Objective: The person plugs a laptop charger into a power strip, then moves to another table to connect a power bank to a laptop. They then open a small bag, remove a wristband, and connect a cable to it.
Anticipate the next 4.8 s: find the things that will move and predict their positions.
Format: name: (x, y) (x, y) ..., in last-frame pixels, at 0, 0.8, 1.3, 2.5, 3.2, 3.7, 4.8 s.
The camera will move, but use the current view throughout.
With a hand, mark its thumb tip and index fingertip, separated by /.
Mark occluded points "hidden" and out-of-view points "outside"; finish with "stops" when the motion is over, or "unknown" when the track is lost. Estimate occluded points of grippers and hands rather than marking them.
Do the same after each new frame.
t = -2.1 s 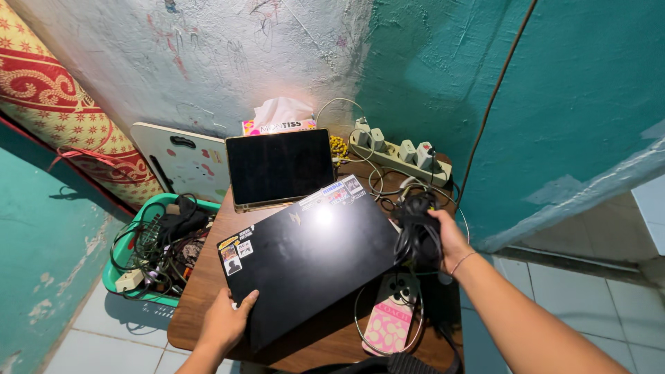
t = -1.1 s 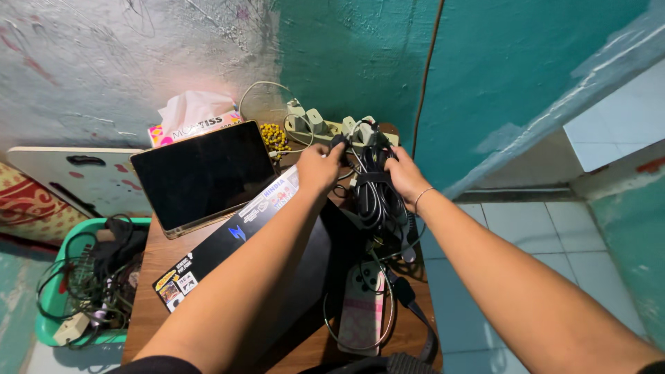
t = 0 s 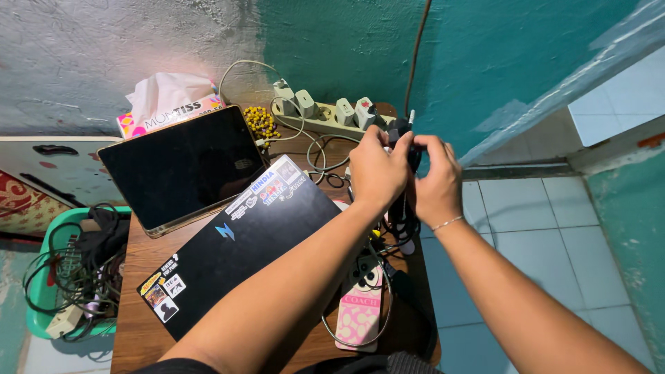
black laptop with stickers: (255, 255) (255, 255) (255, 255) (255, 255) (255, 255) (255, 255) (256, 268)
black laptop charger with bundled cable: (403, 197) (399, 198) (376, 172) (369, 162) (354, 167) stops
small crumpled white tissue: (387, 151) hidden hidden hidden hidden outside hidden
left hand: (409, 135)/(386, 148) (367, 140)/(367, 159) (350, 129)/(329, 146) (339, 134)/(312, 134) (269, 153)/(267, 158) outside outside/(215, 373)
right hand: (405, 160)/(416, 145) (415, 128)/(419, 133) (378, 117)/(390, 114) (378, 111)/(384, 119) (378, 132)/(388, 138) (400, 248)/(407, 254) (277, 308)/(278, 302)

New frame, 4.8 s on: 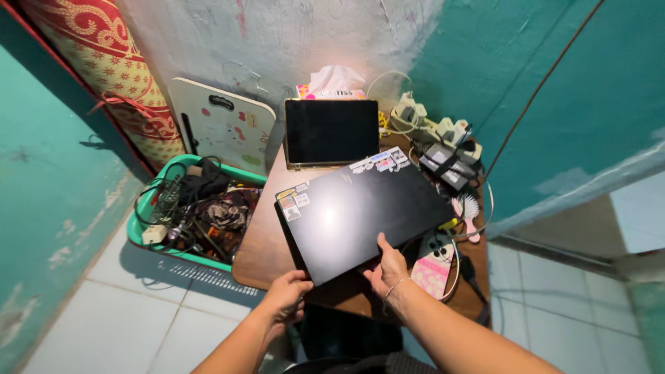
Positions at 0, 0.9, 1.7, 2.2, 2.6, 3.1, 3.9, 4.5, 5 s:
black laptop with stickers: (359, 213) (395, 187) (409, 216) (396, 199) (378, 185) (370, 173) (368, 186) (365, 197) (347, 229)
small crumpled white tissue: hidden (304, 225) hidden hidden (328, 199) (322, 200) (311, 202) hidden hidden
left hand: (310, 286)/(312, 276) (327, 211)/(338, 224) (344, 192)/(357, 220) (342, 165)/(351, 192) (329, 158)/(337, 180) (332, 151)/(332, 166) (304, 155)/(312, 203) (285, 169)/(301, 221) (303, 234)/(307, 229)
right hand: (380, 236)/(372, 240) (437, 206)/(424, 207) (444, 222)/(432, 228) (434, 221)/(420, 222) (422, 210)/(410, 207) (418, 199)/(407, 199) (420, 213)/(407, 209) (421, 218)/(410, 214) (391, 241)/(378, 238)

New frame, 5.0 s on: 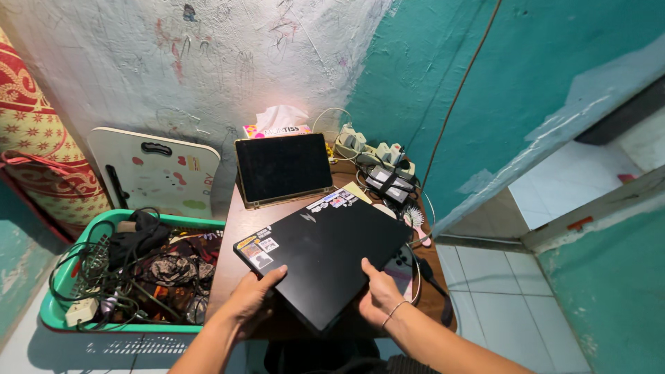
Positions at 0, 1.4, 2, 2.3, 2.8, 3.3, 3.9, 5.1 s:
black laptop with stickers: (322, 255) (315, 246) (319, 249) (319, 249) (319, 249) (345, 264) (329, 253) (322, 256)
small crumpled white tissue: hidden hidden (269, 240) (256, 236) (269, 252) (282, 267) hidden hidden
left hand: (284, 268)/(283, 263) (272, 274)/(252, 272) (271, 229)/(272, 213) (261, 218)/(267, 205) (289, 226)/(275, 211) (300, 271)/(292, 263) (291, 258)/(276, 249) (281, 248)/(277, 250)
right hand: (365, 258)/(351, 258) (349, 273)/(351, 280) (382, 226)/(356, 230) (398, 231)/(364, 244) (345, 272)/(351, 269) (386, 268)/(383, 264) (370, 261)/(372, 255) (283, 242)/(279, 228)

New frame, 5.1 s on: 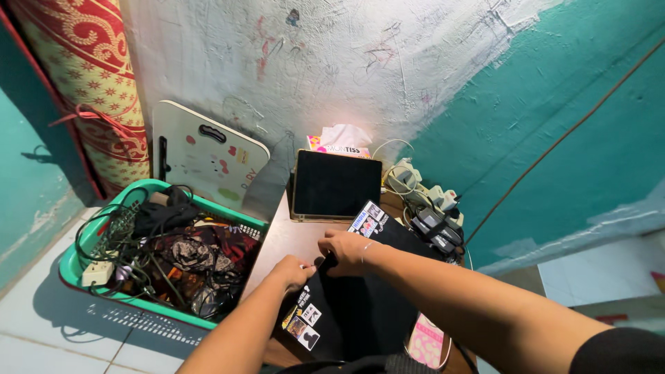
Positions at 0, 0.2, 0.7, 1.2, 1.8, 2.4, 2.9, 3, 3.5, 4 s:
black laptop with stickers: (364, 296) (364, 297) (363, 307) (404, 313) (405, 320) (404, 322) (380, 302) (364, 291) (375, 288) (360, 295)
right hand: (330, 273)/(329, 256) (325, 270)/(332, 257) (362, 271)/(376, 260) (489, 336)/(504, 301) outside/(526, 351) outside (455, 303)/(467, 288) (407, 279)/(435, 259) (322, 256)/(337, 223) (448, 186)/(427, 170)

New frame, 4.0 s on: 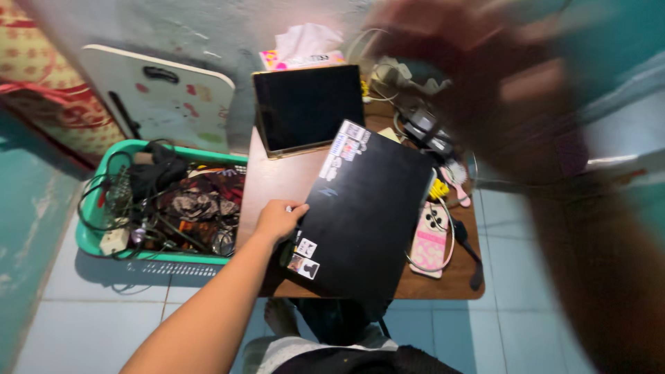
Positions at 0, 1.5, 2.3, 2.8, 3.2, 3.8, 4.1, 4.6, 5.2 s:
black laptop with stickers: (359, 216) (379, 217) (379, 217) hidden hidden hidden hidden hidden hidden
small crumpled white tissue: (290, 209) (460, 221) outside outside outside hidden hidden hidden hidden
left hand: (306, 208)/(302, 205) (462, 189)/(460, 201) unknown
right hand: (405, 102)/(377, 82) (472, 212)/(449, 212) outside outside outside unknown

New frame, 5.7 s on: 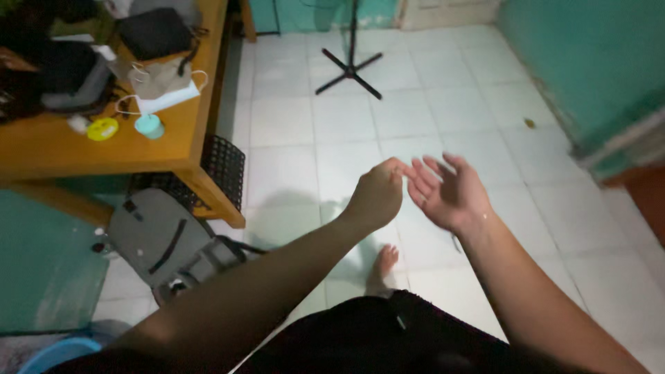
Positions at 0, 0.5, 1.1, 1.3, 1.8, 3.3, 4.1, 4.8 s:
left hand: (402, 170)/(415, 174) (302, 88)/(307, 94) (243, 7)/(248, 14) outside outside outside outside outside
right hand: (447, 157)/(427, 159) (325, 60)/(322, 69) outside outside outside outside outside outside

